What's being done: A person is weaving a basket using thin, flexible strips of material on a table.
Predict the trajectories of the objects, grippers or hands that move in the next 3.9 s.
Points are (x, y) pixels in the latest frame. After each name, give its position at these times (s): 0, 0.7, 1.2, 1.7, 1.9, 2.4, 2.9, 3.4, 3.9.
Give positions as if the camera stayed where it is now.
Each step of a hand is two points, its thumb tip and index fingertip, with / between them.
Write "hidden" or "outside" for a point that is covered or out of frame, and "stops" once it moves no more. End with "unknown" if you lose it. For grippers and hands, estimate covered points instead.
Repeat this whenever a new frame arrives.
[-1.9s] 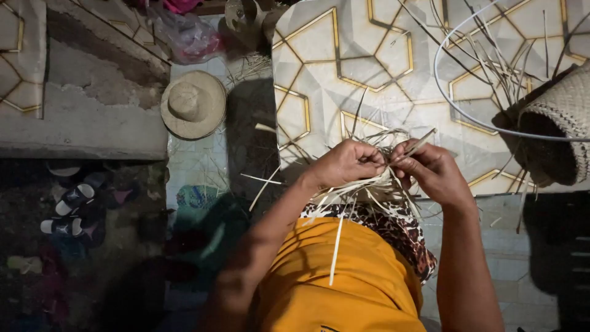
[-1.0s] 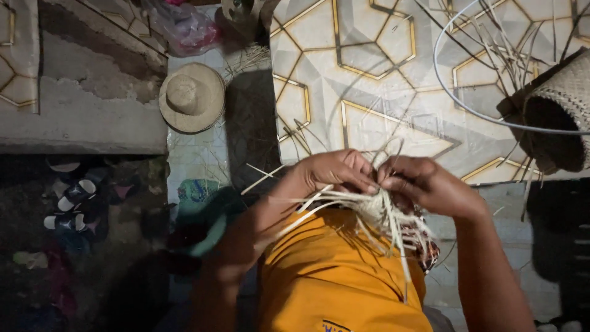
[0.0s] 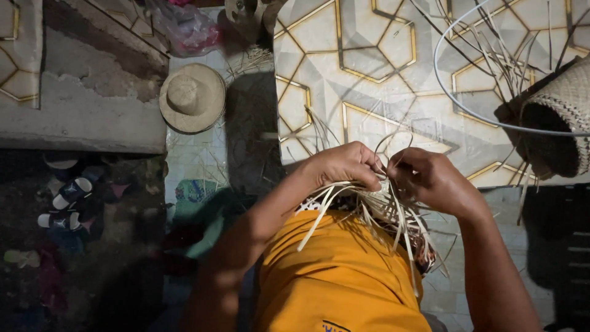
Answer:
small unfinished woven basket with loose strips: (380, 198) (400, 182) (400, 188) (399, 192) (398, 192) (399, 193) (402, 195) (404, 196) (413, 190)
left hand: (382, 185)/(386, 177) (399, 172)/(407, 155) (403, 177)/(411, 157) (404, 176)/(412, 156) (401, 178)/(409, 160) (403, 180)/(413, 160) (408, 186)/(419, 164) (409, 181)/(421, 161) (418, 173)/(431, 158)
right hand: (391, 179)/(391, 176) (416, 163)/(413, 162) (416, 165)/(413, 162) (416, 171)/(413, 169) (413, 171)/(412, 169) (416, 174)/(414, 175) (423, 173)/(416, 172) (426, 177)/(420, 173) (436, 173)/(432, 171)

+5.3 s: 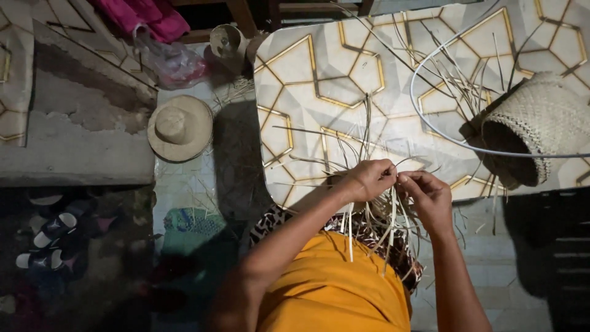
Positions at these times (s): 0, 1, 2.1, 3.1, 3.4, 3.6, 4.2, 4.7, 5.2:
small unfinished woven basket with loose strips: (383, 198) (383, 191) (380, 187) (381, 190) (377, 188) (380, 189) (382, 196) (380, 196) (380, 201)
left hand: (395, 182)/(392, 180) (389, 178)/(385, 178) (402, 159)/(381, 137) (393, 170)/(394, 172) (375, 192)/(361, 168) (375, 199)/(370, 186) (379, 193)/(381, 183) (379, 195)/(381, 186) (379, 199)/(382, 191)
right hand: (401, 176)/(400, 175) (402, 179)/(399, 174) (399, 166)/(399, 166) (397, 172)/(401, 167) (407, 170)/(406, 169) (404, 172)/(402, 173) (393, 176)/(391, 175) (388, 179)/(388, 176) (389, 187)/(388, 186)

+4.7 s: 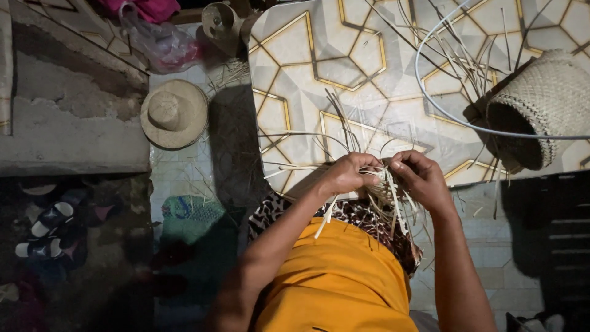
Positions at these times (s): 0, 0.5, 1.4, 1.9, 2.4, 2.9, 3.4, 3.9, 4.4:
small unfinished woven basket with loose strips: (382, 184) (381, 189) (385, 188) (378, 164) (371, 162) (370, 159) (375, 159) (370, 158) (376, 165)
left hand: (381, 182)/(382, 172) (380, 186)/(383, 178) (387, 183)/(390, 173) (386, 153)/(385, 157) (383, 150)/(380, 150) (378, 141)/(374, 154) (378, 148)/(380, 143) (381, 183)/(377, 175) (375, 158)/(378, 150)
right hand: (390, 165)/(390, 163) (391, 174)/(390, 173) (392, 178)/(396, 172) (386, 154)/(392, 157) (377, 171)/(376, 179) (359, 240)/(352, 226) (378, 183)/(378, 178) (370, 153)/(372, 164) (387, 158)/(387, 165)

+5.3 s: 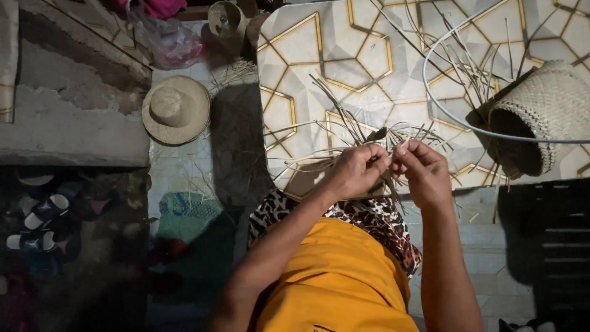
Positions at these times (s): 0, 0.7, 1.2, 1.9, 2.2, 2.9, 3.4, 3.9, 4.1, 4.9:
small unfinished woven basket with loose strips: (379, 159) (379, 158) (378, 156) (380, 158) (376, 154) (370, 160) (363, 159) (357, 164) (357, 159) (380, 170)
left hand: (388, 165)/(388, 166) (381, 160)/(382, 163) (382, 162)/(383, 165) (370, 164)/(371, 164) (355, 177)/(357, 180) (350, 196)/(343, 198) (353, 193)/(349, 194) (351, 212)/(351, 209) (302, 163)/(302, 166) (381, 174)/(384, 173)
right hand: (400, 149)/(399, 151) (395, 155)/(391, 159) (382, 161)/(382, 169) (409, 162)/(408, 156) (367, 185)/(367, 181) (356, 195)/(354, 191) (357, 201)/(357, 196) (358, 200)/(362, 201) (380, 188)/(383, 184) (419, 164)/(418, 162)

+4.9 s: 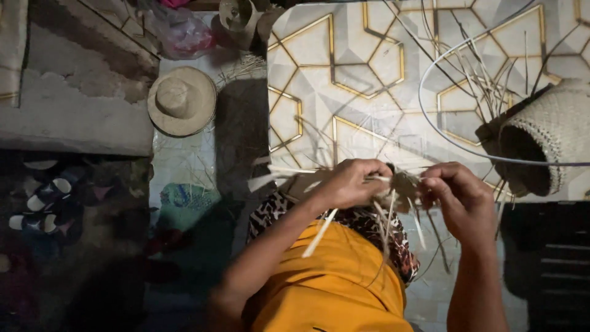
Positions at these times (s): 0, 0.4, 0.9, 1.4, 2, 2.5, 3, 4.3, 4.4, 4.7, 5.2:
small unfinished woven basket with loose strips: (387, 184) (384, 190) (364, 185) (359, 187) (356, 192) (358, 193) (359, 187) (356, 182) (356, 182) (358, 182) (374, 185)
left hand: (388, 188)/(391, 187) (380, 194)/(383, 189) (369, 184)/(366, 180) (361, 179)/(362, 183) (357, 192)/(359, 193) (359, 182)/(361, 189) (359, 182)/(357, 185) (347, 178)/(350, 184) (349, 179)/(351, 185) (359, 182)/(356, 179) (374, 187)/(371, 183)
right hand: (428, 182)/(427, 180) (427, 189)/(420, 190) (373, 187)/(377, 182) (367, 189)/(372, 187) (370, 189)/(374, 188) (372, 190)/(375, 188) (365, 191)/(370, 189) (366, 197)/(371, 193) (367, 198)/(372, 194) (367, 197)/(371, 194) (392, 196)/(396, 195)

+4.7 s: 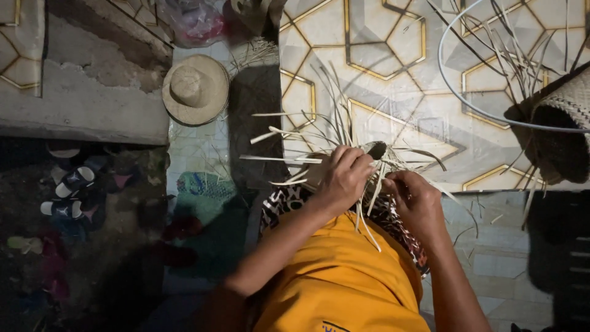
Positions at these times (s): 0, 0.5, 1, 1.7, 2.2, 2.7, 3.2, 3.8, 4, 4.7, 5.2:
small unfinished woven basket with loose strips: (373, 166) (390, 170) (412, 172) (414, 178) (422, 177) (431, 184) (435, 187) (436, 194) (437, 190) (420, 150) (405, 147)
left hand: (374, 167)/(371, 164) (390, 172)/(387, 167) (408, 170)/(410, 168) (407, 173)/(407, 169) (415, 169)/(414, 167) (423, 175)/(424, 176) (427, 181)/(433, 180) (430, 187)/(435, 185) (428, 183)/(434, 178) (416, 150)/(419, 141) (396, 142)/(407, 142)
right hand: (382, 182)/(387, 179) (409, 181)/(414, 180) (427, 167)/(429, 159) (429, 170)/(427, 162) (436, 170)/(439, 165) (443, 175)/(445, 181) (447, 181)/(445, 186) (441, 191)/(443, 193) (451, 184)/(450, 182) (427, 148)/(428, 153) (399, 165)/(399, 165)

